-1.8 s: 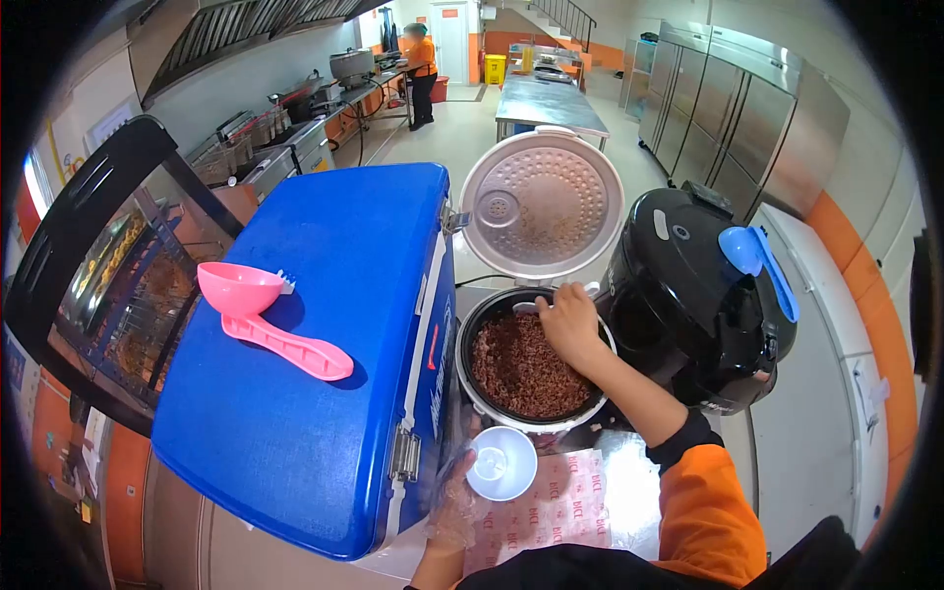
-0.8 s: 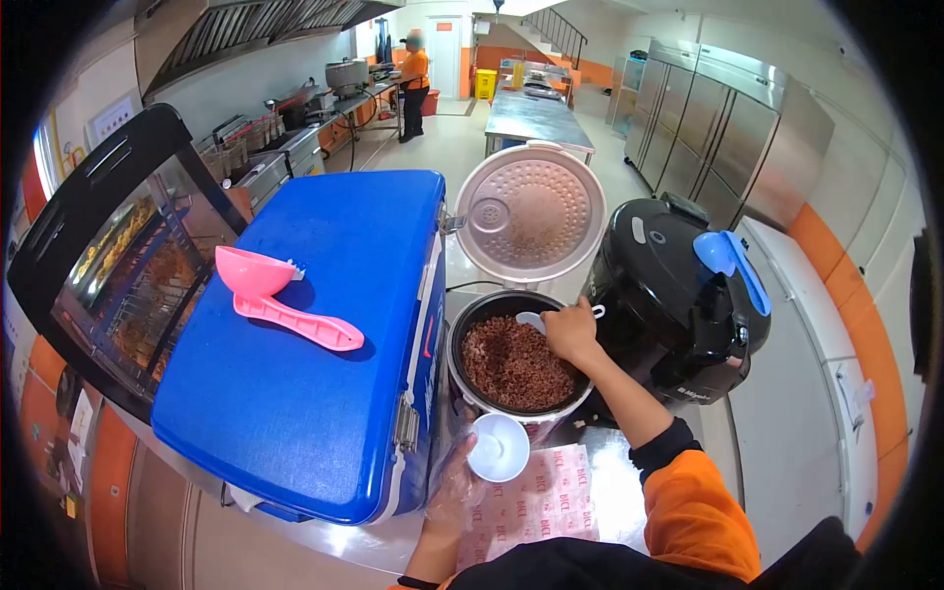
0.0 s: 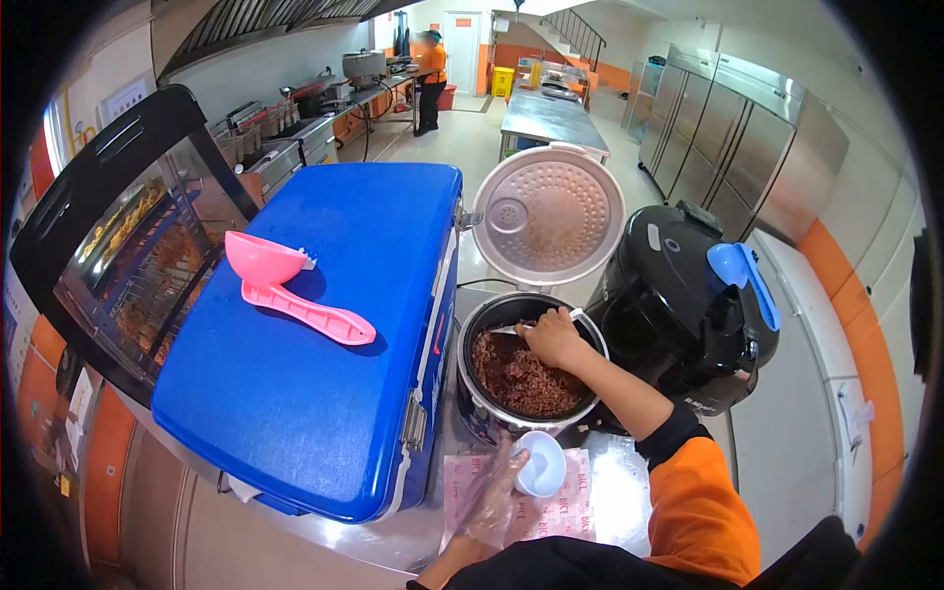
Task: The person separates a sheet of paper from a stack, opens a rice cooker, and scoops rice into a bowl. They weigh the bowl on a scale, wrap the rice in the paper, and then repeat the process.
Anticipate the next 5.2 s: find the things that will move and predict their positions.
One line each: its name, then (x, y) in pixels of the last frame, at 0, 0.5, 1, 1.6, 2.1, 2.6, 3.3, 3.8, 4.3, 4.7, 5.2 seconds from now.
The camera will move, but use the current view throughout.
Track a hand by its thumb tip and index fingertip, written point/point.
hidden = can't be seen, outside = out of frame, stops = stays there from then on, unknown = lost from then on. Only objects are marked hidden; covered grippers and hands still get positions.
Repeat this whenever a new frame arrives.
white plastic rice paddle: (524, 329) (529, 342) (509, 345) (566, 336) (541, 355) (525, 361) (535, 368) (584, 329) (557, 308) (612, 311) (580, 359)
small white plastic bowl: (537, 463) (531, 468) (553, 466) (491, 450) (473, 435) (473, 434) (474, 439) (495, 361) (541, 341) (520, 334) (487, 448)
left hand: (526, 452)/(508, 438) (533, 481)/(511, 437) (538, 455)/(523, 445) (488, 455)/(471, 424) (483, 424)/(460, 397) (487, 424)/(462, 402) (484, 438)/(458, 411) (501, 340)/(479, 331) (512, 308)/(540, 319) (488, 309)/(528, 314) (445, 423)/(484, 416)
right hand: (533, 338)/(519, 329) (535, 347)/(536, 345) (522, 356)/(510, 355) (575, 332)/(567, 326) (545, 351)/(549, 347) (522, 358)/(527, 356) (530, 367)/(533, 365) (585, 325)/(589, 329) (571, 292)/(573, 293) (629, 314)/(634, 321) (587, 355)/(597, 353)

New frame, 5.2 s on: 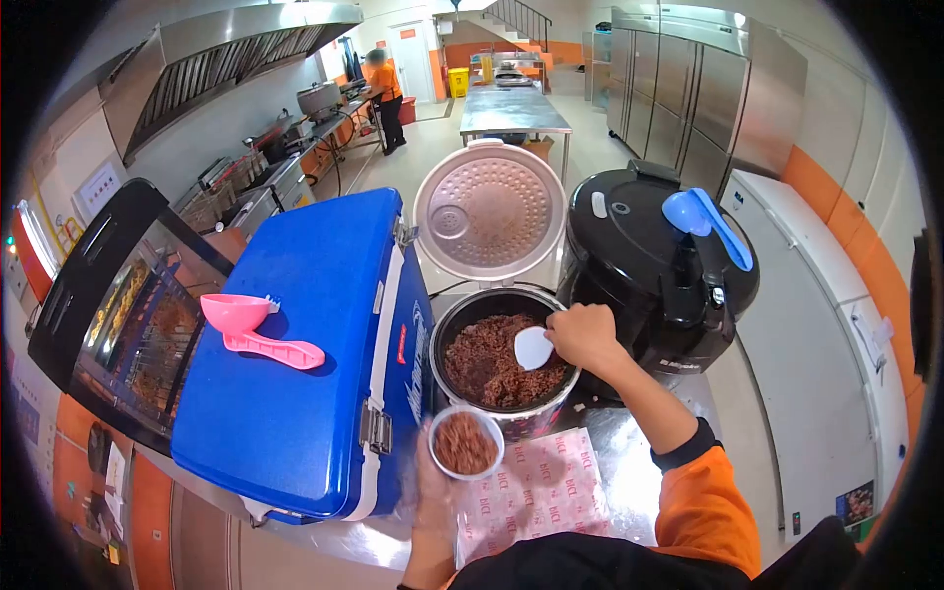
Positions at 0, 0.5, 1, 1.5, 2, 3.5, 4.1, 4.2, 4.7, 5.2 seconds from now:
white plastic rice paddle: (543, 342) (504, 365) (520, 351) (533, 309) (532, 315) (506, 333) (527, 341) (541, 331) (512, 332) (516, 350)
small white plastic bowl: (465, 442) (477, 450) (457, 442) (477, 360) (487, 344) (445, 414) (443, 402) (449, 386) (498, 344) (492, 345)
left hand: (420, 425)/(456, 413) (445, 431)/(476, 427) (477, 452)/(450, 419) (437, 336)/(467, 333) (449, 321)/(479, 317) (389, 401)/(430, 383) (395, 393)/(430, 377) (405, 376)/(433, 362) (461, 315)/(491, 320) (452, 318)/(488, 313)
right hand: (548, 336)/(559, 332) (505, 365)/(510, 359) (519, 350)/(524, 346) (540, 309)/(550, 305) (550, 327)/(550, 313) (518, 342)/(512, 329) (537, 349)/(531, 331) (552, 340)/(550, 321) (549, 368)/(532, 343) (544, 366)/(529, 349)

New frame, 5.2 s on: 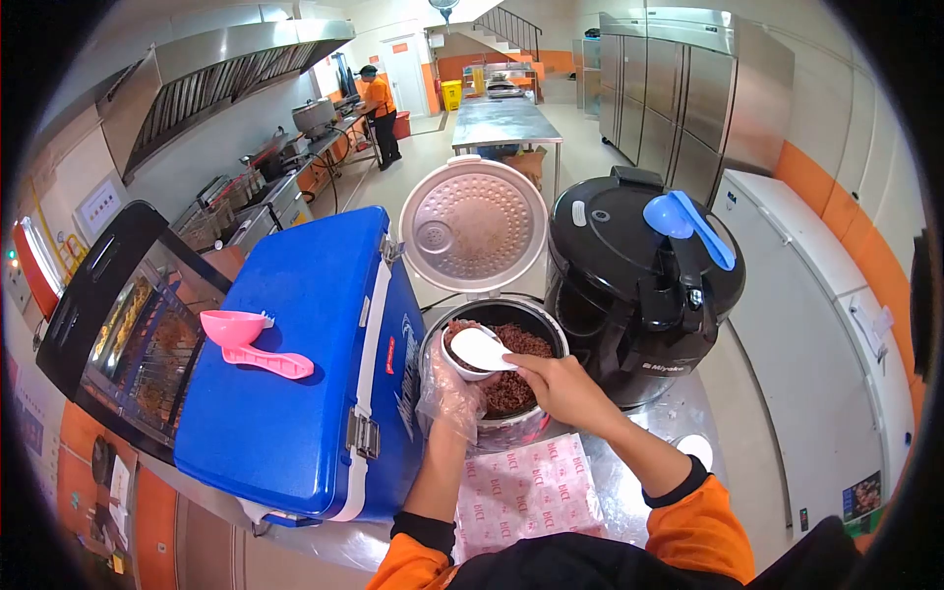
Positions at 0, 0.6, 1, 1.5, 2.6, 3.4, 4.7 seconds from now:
white plastic rice paddle: (497, 358) (494, 339) (504, 352) (477, 351) (515, 396) (515, 394) (491, 377)
small white plastic bowl: (470, 354) (475, 357) (449, 344) (468, 352) (632, 501) (703, 456) (703, 456)
left hand: (436, 330)/(471, 324) (439, 333)/(472, 331) (419, 334)/(450, 323) (429, 339)/(461, 329) (577, 497)/(586, 505) (537, 478)/(547, 475) (495, 519)/(506, 510)
right hand: (523, 373)/(508, 357) (512, 344)/(502, 336) (534, 364)/(518, 350) (504, 368)/(492, 357) (612, 522)/(658, 475) (528, 430)/(548, 402) (503, 387)/(504, 376)

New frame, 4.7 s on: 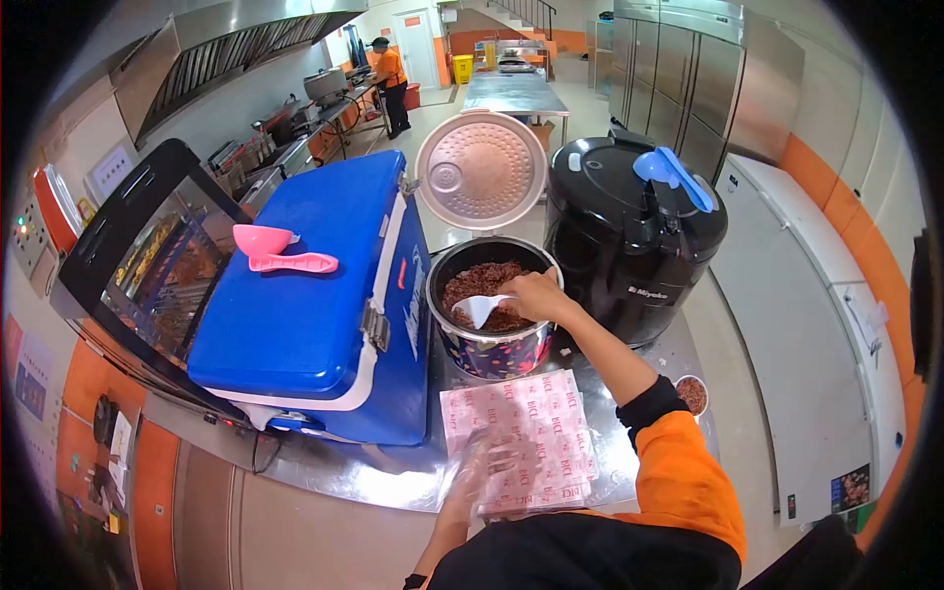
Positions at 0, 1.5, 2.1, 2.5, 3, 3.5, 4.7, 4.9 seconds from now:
white plastic rice paddle: (491, 304) (507, 284) (514, 259) (515, 284) (513, 297) stops
small white plastic bowl: (689, 395) (659, 403) (470, 297) (485, 286) (558, 324) (698, 403) stops
left hand: (491, 431)/(501, 429) (669, 422)/(647, 377) (499, 307)/(456, 281) (514, 299)/(472, 271) (587, 353)/(531, 300) (667, 441)/(650, 382) (511, 452)/(472, 413) (528, 447)/(496, 408)
right hand: (502, 306)/(503, 298) (541, 287)/(538, 279) (553, 275)/(549, 260) (561, 311)/(548, 285) (568, 374)/(610, 281) (677, 418)/(723, 381) (574, 328)/(581, 325) (522, 304)/(528, 294)

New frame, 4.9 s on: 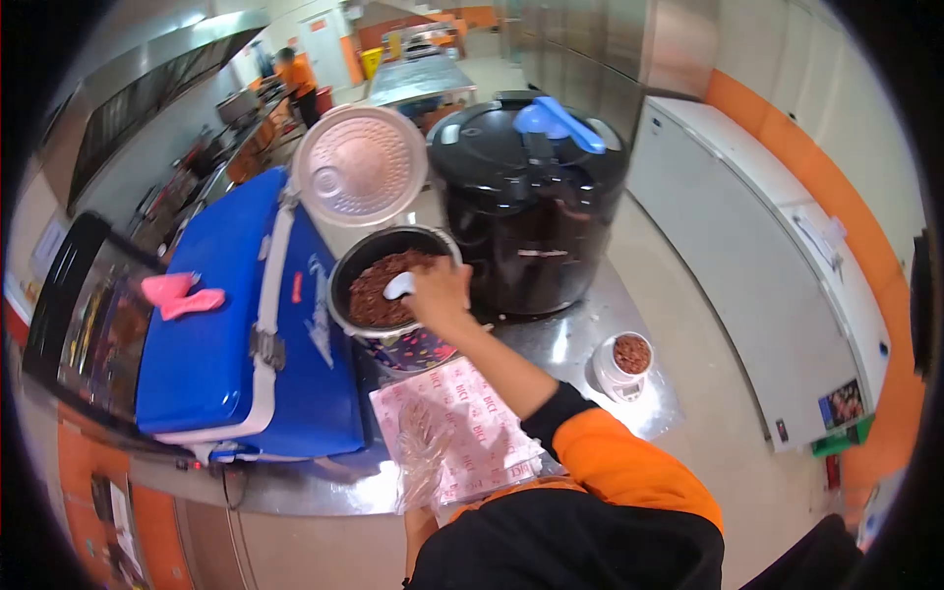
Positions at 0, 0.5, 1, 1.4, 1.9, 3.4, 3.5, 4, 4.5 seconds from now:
white plastic rice paddle: (407, 283) (626, 299) (640, 327) (514, 353) (447, 392) (402, 399) (399, 397) (428, 282) (428, 282)
small white plastic bowl: (630, 355) (630, 351) (607, 348) (468, 381) (416, 384) (377, 400) (371, 406) (423, 426) (450, 410)
left hand: (451, 435)/(413, 401) (628, 387)/(609, 342) (605, 371)/(583, 340) (420, 384)/(461, 358) (382, 386)/(409, 362) (340, 407)/(362, 383) (335, 410)/(357, 385) (387, 436)/(406, 407) (445, 484)/(437, 461)
right hand: (414, 292)/(420, 280) (650, 334)/(656, 321) (645, 365)/(646, 356) (549, 373)/(537, 345) (478, 423)/(451, 395) (427, 409)/(406, 394) (423, 396)/(403, 388) (448, 378)/(442, 398) (450, 431)/(451, 387)

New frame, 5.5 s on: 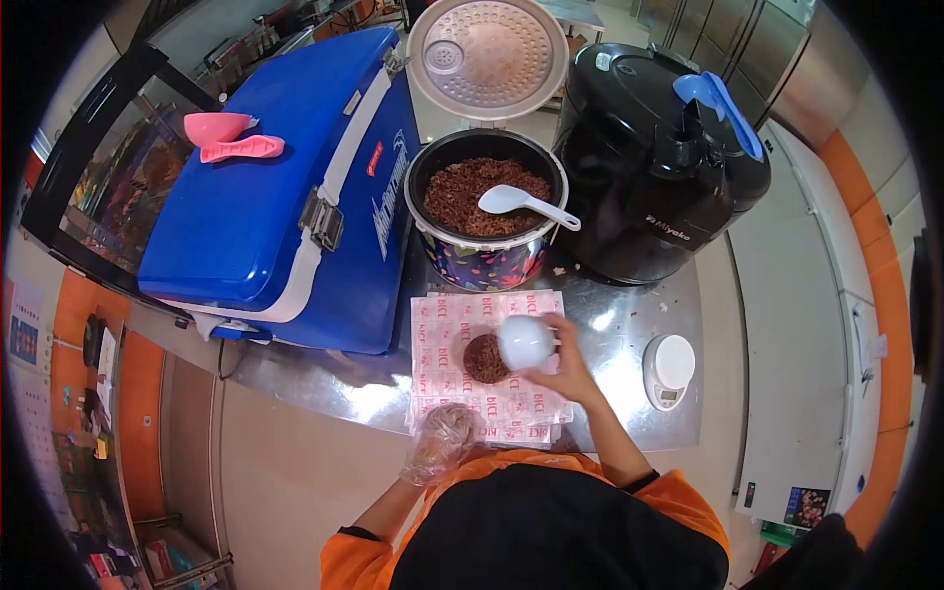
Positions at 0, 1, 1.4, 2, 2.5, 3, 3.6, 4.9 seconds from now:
small white plastic bowl: (525, 342) (620, 342) stops
pink-printed wrapping paper sheet: (487, 361) (491, 363) (490, 349) (492, 338) (490, 333) (493, 345) (498, 351) (491, 362)
left hand: (472, 429)/(471, 422) (486, 432)/(484, 421) (442, 388)/(436, 382) (493, 373)/(491, 353) (485, 359)/(473, 346) (489, 354)/(480, 328) (485, 351)/(482, 334) (463, 381)/(464, 375)
right hand: (524, 374)/(544, 315) (578, 421)/(574, 407) (575, 357)/(574, 362) (571, 344)/(573, 343) (555, 299)/(556, 285) (572, 347)/(567, 346) (534, 355)/(526, 348) (530, 384)/(522, 371)

